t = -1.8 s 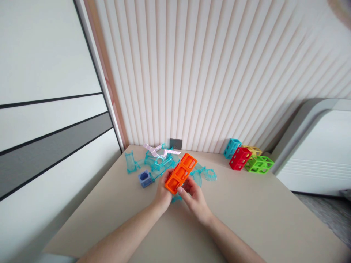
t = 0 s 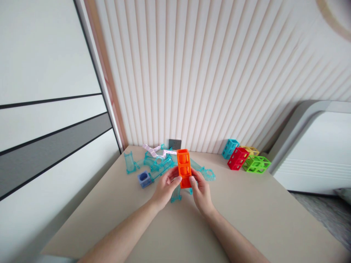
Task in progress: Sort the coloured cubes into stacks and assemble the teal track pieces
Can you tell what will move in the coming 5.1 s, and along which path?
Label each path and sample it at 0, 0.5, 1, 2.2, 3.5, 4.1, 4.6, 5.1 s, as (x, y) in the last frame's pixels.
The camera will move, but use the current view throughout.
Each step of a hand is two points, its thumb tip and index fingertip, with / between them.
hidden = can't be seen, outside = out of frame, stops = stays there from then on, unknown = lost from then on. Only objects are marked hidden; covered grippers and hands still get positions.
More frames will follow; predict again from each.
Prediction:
orange magnetic tile tower: (185, 169) (183, 168) (223, 161) (249, 172) stops
left hand: (181, 176)/(182, 167) (182, 177)/(179, 169) (180, 177)/(179, 168) (182, 179)/(181, 170) (183, 194)/(185, 183) (182, 195)/(186, 183) (152, 171)/(150, 161) (144, 179)/(146, 170)
right hand: (190, 176)/(188, 169) (182, 182)/(188, 166) (217, 171)/(226, 164) (243, 180)/(251, 175) (194, 170)/(189, 167) (205, 174)/(204, 166) stops

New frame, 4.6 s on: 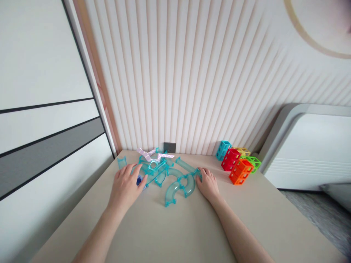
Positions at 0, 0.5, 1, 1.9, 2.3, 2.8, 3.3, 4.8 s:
blue cube: (140, 181) (138, 184) (140, 187) (143, 194) (144, 176) (172, 178) (174, 182) (201, 180)
left hand: (146, 176)/(144, 166) (138, 185)/(139, 175) (141, 188)/(143, 179) (147, 192)/(150, 189) (145, 174)/(143, 167) (172, 183)/(169, 171) (175, 191)/(172, 174) (173, 193)/(180, 183)
right hand: (199, 176)/(198, 169) (199, 176)/(198, 168) (199, 177)/(198, 169) (199, 176)/(198, 169) (199, 177)/(198, 168) (189, 179)/(186, 172) (179, 187)/(176, 184) (197, 188)/(197, 175)

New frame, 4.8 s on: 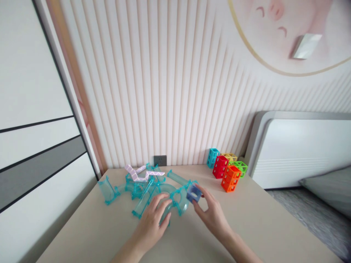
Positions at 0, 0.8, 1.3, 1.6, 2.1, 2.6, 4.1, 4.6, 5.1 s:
blue cube: (194, 194) (242, 201) stops
left hand: (166, 213)/(172, 200) (166, 222)/(172, 217) (164, 224)/(169, 217) (162, 223)/(162, 222) (159, 215)/(162, 220) (160, 216)/(163, 220) (160, 218)/(167, 203) (157, 218)/(169, 208) (154, 218)/(168, 209)
right hand: (191, 204)/(190, 188) (237, 201)/(241, 193) (209, 203)/(206, 193) (176, 193)/(173, 189) (175, 206)/(171, 198) (194, 186)/(193, 178) (186, 195)/(184, 190) (187, 193)/(183, 191) (188, 193)/(185, 190)

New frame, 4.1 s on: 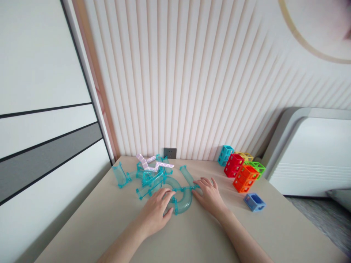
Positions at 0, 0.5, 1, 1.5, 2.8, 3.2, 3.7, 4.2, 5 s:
straight teal track piece: (188, 177) (187, 176) (189, 176) (194, 171) (190, 175) (190, 175) (192, 172) (190, 183) (192, 182)
straight teal track piece: (152, 186) (152, 186) (152, 186) (152, 186) (150, 180) (152, 174) (185, 226) (185, 227) (183, 205)
left hand: (169, 207)/(176, 194) (166, 207)/(177, 199) (163, 207)/(177, 200) (167, 198)/(174, 190) (150, 182)/(151, 179) (150, 180)/(152, 179) (176, 213)/(176, 212) (181, 215)/(180, 218) (178, 205)/(179, 203)
right hand: (195, 189)/(193, 184) (196, 187)/(192, 185) (198, 187)/(194, 184) (202, 181)/(200, 177) (199, 184)/(197, 179) (199, 184)/(197, 179) (203, 182)/(200, 178) (202, 182)/(199, 178) (204, 181)/(202, 177)

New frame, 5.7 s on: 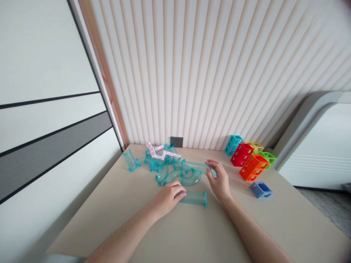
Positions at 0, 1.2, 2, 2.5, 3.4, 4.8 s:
straight teal track piece: (197, 167) (185, 181) (187, 197) stops
straight teal track piece: hidden hidden hidden hidden (171, 158) (182, 148)
left hand: (185, 193)/(187, 195) (174, 183)/(174, 170) (173, 207)/(178, 193) (170, 204)/(176, 186) stops
right hand: (209, 168)/(207, 165) (201, 187)/(198, 179) (204, 206)/(198, 191) (204, 207)/(197, 188) (199, 169)/(197, 170) (189, 151)/(188, 149)

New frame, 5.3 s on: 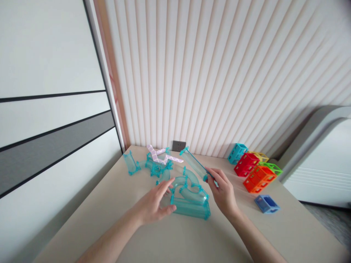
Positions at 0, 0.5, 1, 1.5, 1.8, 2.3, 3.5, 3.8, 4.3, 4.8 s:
straight teal track piece: (195, 164) (187, 192) (193, 198) (193, 204) stops
left hand: (173, 207)/(174, 179) (170, 190)/(171, 179) (176, 204)/(175, 186) (174, 210)/(175, 192) (173, 210)/(174, 191) (171, 211)/(173, 191) (173, 211)/(174, 197) (173, 211)/(174, 197) (174, 211)/(175, 193) (174, 208)/(176, 196)
right hand: (209, 177)/(203, 169) (211, 207)/(198, 198) (212, 209)/(207, 195) (210, 216)/(204, 197) (209, 215)/(204, 195) (209, 216)/(205, 190) (208, 217)/(207, 205) (208, 218)/(205, 202) (208, 220)/(205, 200) (208, 221)/(205, 201)

